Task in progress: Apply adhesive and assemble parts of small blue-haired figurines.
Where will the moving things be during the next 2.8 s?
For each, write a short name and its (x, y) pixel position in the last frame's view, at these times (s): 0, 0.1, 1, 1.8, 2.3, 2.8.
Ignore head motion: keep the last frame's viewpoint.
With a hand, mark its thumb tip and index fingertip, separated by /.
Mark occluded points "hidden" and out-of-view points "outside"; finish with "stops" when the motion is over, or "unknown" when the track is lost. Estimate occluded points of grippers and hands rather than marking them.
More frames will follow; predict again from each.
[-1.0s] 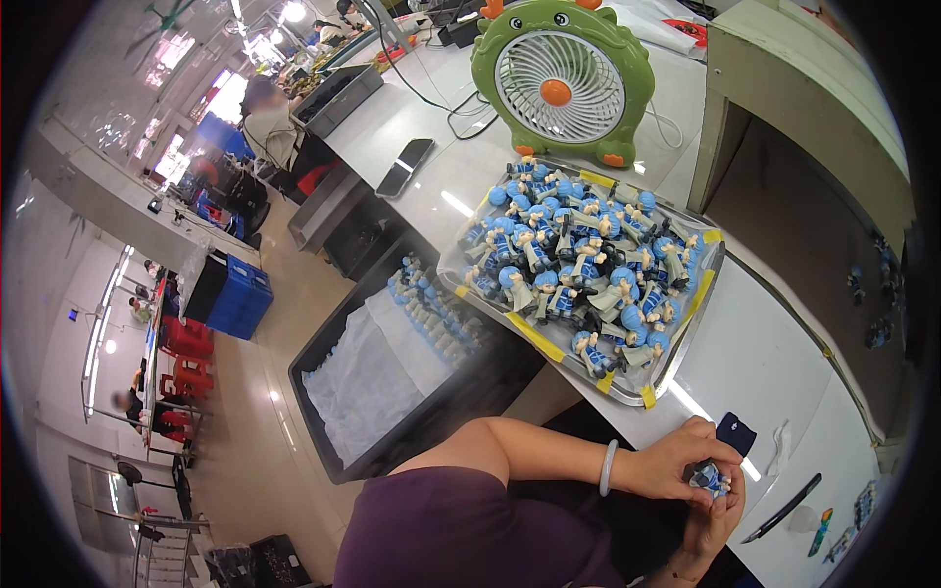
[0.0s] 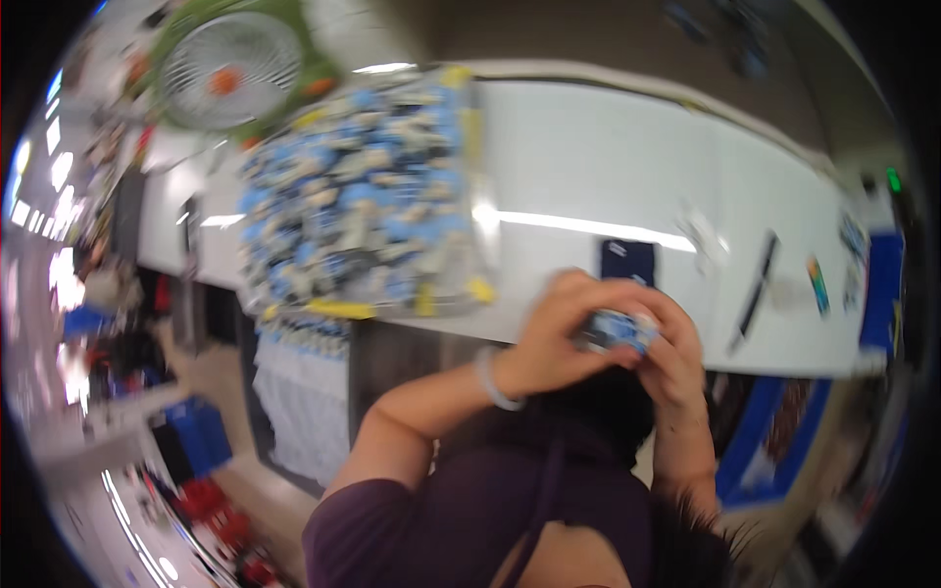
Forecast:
blue-haired figurine: (619, 329) (612, 328) (615, 354) (631, 404) (612, 404) (649, 396)
left hand: (631, 359)/(634, 295) (618, 353)/(620, 276) (617, 367)/(630, 302) (609, 391)/(633, 341) (606, 373)/(632, 363) (655, 389)/(662, 377)
right hand: (658, 343)/(631, 291) (650, 340)/(624, 291) (645, 356)/(630, 293) (650, 389)/(644, 330) (630, 392)/(629, 335) (687, 378)/(691, 318)

